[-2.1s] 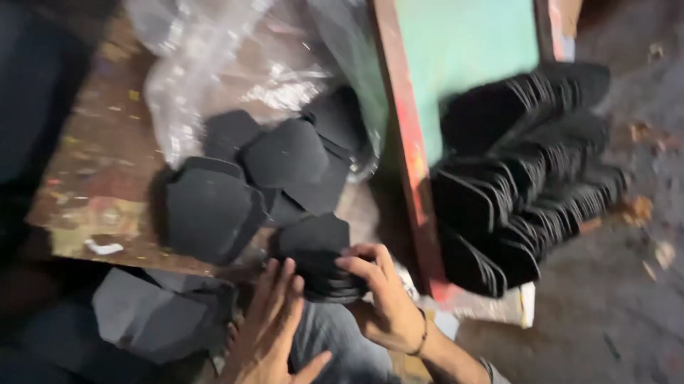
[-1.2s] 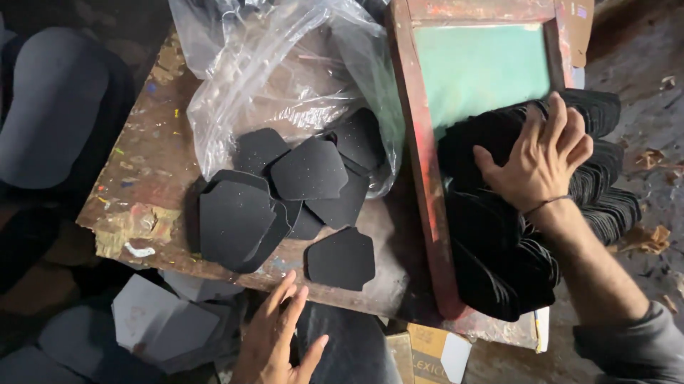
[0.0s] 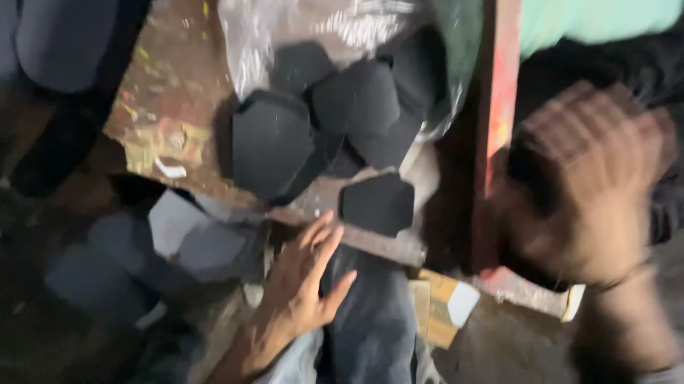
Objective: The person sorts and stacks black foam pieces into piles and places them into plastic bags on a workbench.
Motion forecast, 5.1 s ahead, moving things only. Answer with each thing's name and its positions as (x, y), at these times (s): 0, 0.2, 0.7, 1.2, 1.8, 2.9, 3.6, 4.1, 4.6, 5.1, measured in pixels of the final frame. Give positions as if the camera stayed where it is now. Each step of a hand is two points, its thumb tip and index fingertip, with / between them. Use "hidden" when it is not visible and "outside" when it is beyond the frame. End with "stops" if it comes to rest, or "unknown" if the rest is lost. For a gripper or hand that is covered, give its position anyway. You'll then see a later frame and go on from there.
stack of black foam pieces: hidden hidden hidden hidden hidden hidden (305, 259) (295, 270) (309, 264) (304, 272)
black foam piece: (377, 205) (377, 205) (377, 205) (377, 205) (377, 205) (333, 229) hidden hidden hidden hidden
black foam piece: (356, 98) (356, 98) (383, 92) (422, 137) (422, 137) hidden hidden hidden hidden hidden
black foam piece: (419, 66) (419, 66) (419, 66) (419, 66) (408, 93) (409, 141) (409, 141) (409, 141) (409, 141) (437, 155)
left hand: (351, 276)/(337, 229) (350, 278)/(336, 231) (342, 263)/(312, 217) (336, 252)/(290, 206) (337, 252)/(289, 208) (336, 286)/(319, 218) (240, 247)/(311, 199) (243, 285)/(298, 202) (280, 295)/(299, 203) (277, 288)/(307, 208)
right hand: (491, 192)/(533, 124) (386, 211)/(379, 142) (416, 140)/(393, 86) (394, 214)/(415, 167) (405, 114)/(441, 60) (361, 284)/(359, 272) (348, 326)/(336, 312) (314, 326)/(314, 263) (336, 329)/(329, 307) (450, 189)/(447, 167)

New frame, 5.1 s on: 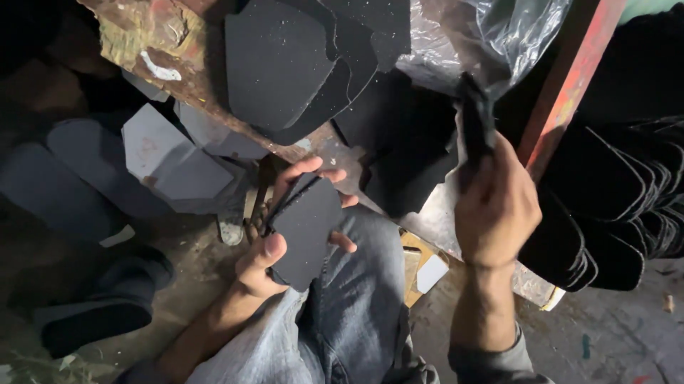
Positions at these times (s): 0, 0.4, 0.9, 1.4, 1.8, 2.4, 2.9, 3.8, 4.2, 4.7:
stack of black foam pieces: (307, 229) (305, 228) (305, 223) (312, 234) (325, 242) (302, 239) (335, 221) (304, 228) (322, 227) (311, 225)
left hand: (277, 243)/(315, 159) (274, 238)/(313, 157) (242, 245)/(314, 156) (247, 232)/(311, 169) (293, 217)/(330, 205) (263, 223)/(338, 175) (296, 208)/(309, 210) (250, 191)/(332, 168) (300, 219)/(313, 203) (218, 183)/(326, 166)
right hand: (474, 165)/(479, 138) (383, 196)/(393, 171) (389, 262)/(418, 225) (312, 302)/(344, 200) (319, 290)/(332, 190) (322, 304)/(366, 162) (345, 271)/(361, 182) (348, 280)/(353, 256) (329, 269)/(341, 183) (361, 241)/(344, 237)

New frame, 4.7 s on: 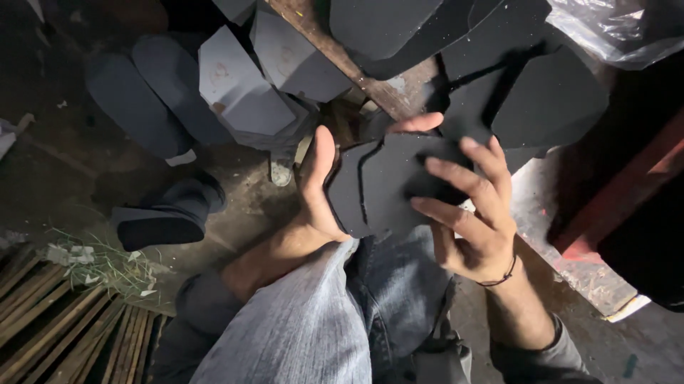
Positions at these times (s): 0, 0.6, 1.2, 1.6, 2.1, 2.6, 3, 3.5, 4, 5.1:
stack of black foam pieces: (390, 187) (399, 180) (403, 173) (389, 174) (394, 172) (401, 174) (405, 184) (395, 187) (400, 179) (397, 214)
left hand: (311, 121)/(425, 127) (355, 187)/(408, 118) (355, 184)/(398, 101) (361, 191)/(396, 109) (369, 191)/(400, 118) (384, 218)/(407, 126) (362, 208)/(418, 122) (368, 213)/(409, 128) (373, 197)/(401, 113) (350, 203)/(432, 150)
right hand: (433, 216)/(420, 208) (417, 234)/(419, 210) (428, 234)/(432, 214) (491, 168)/(500, 145) (444, 184)/(496, 148) (419, 245)/(421, 228) (500, 170)/(554, 146) (582, 169)/(624, 164) (409, 253)/(430, 228) (485, 160)/(484, 119)

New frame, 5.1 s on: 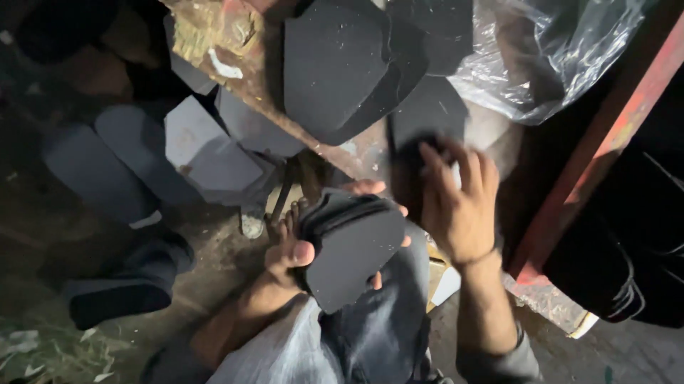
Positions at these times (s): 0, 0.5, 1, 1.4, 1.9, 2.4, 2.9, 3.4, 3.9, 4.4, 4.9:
stack of black foam pieces: (351, 249) (350, 228) (353, 224) (355, 223) (354, 217) (438, 183) (453, 176) (480, 192) outside outside outside
left hand: (302, 247)/(379, 182) (295, 218)/(366, 158) (304, 225)/(365, 158) (297, 214)/(376, 155) (315, 225)/(380, 155) (405, 254)/(404, 132) (385, 187)/(398, 131) (390, 204)/(385, 153) (390, 221)/(412, 172) (376, 216)/(420, 179) (377, 215)/(421, 185)
right hand: (433, 182)/(425, 147) (461, 194)/(455, 171) (434, 254)/(468, 230) (429, 190)/(447, 155) (393, 269)/(406, 239) (421, 210)/(511, 154) (433, 211)/(471, 136) (452, 232)/(480, 164) (640, 77)/outside (617, 90)/(635, 62) (642, 93)/(663, 68)

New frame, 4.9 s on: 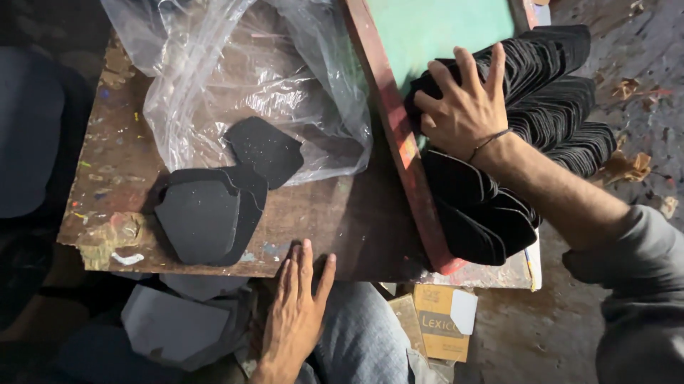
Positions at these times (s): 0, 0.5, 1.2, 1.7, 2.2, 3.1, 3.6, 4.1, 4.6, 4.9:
stack of black foam pieces: (438, 101) (428, 110) (411, 115) (411, 115) (411, 115) (411, 115) (411, 115) hidden hidden hidden
small pile of black foam pieces: (206, 217) (206, 217) (206, 217) (248, 222) (222, 212) stops
stack of black foam pieces: hidden hidden hidden hidden hidden (300, 202) (320, 208) (284, 242) (250, 279) (254, 281)
left hand: (312, 295)/(328, 254) (312, 300)/(325, 256) (321, 284)/(325, 248) (274, 271)/(219, 251) (261, 279)/(217, 253) (263, 271)/(230, 251) (273, 279)/(258, 251) (258, 278)/(263, 256) (184, 299)/(243, 233) (183, 295)/(245, 227)
right hand: (423, 117)/(423, 99) (418, 101)/(412, 57) (274, 220)/(227, 172) (261, 235)/(258, 151) (281, 264)/(270, 227) (306, 246)/(304, 235) (347, 226)/(347, 219) (322, 251)/(318, 224) (284, 350)/(277, 339) (323, 238)/(336, 205)

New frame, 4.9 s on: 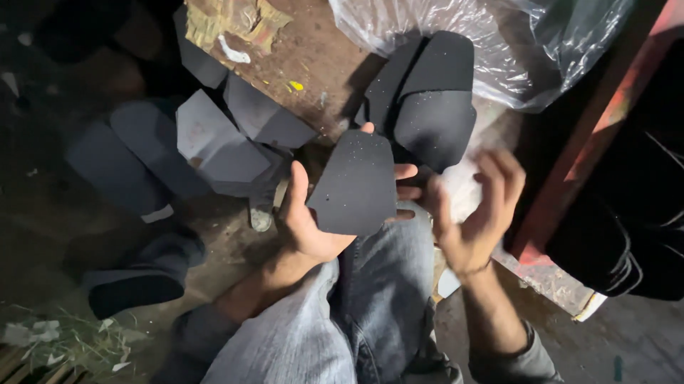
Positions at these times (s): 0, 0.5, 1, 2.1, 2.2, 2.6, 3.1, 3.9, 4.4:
stack of black foam pieces: (355, 185) (362, 184) (390, 179) (340, 199) (342, 191) (342, 203) (334, 195) (337, 192) (351, 195)
left hand: (288, 159)/(370, 125) (306, 158)/(376, 125) (347, 181)/(350, 120) (321, 200)/(345, 122) (325, 206)/(348, 121) (319, 206)/(348, 131) (286, 183)/(330, 121) (300, 196)/(334, 126) (302, 195)/(341, 124)
right hand: (436, 182)/(474, 156) (488, 178)/(506, 178) (406, 215)/(422, 197) (447, 163)/(457, 140) (421, 208)/(420, 183) (497, 128)/(490, 111) (406, 146)/(413, 100) (408, 161)/(407, 126) (385, 265)/(383, 254)

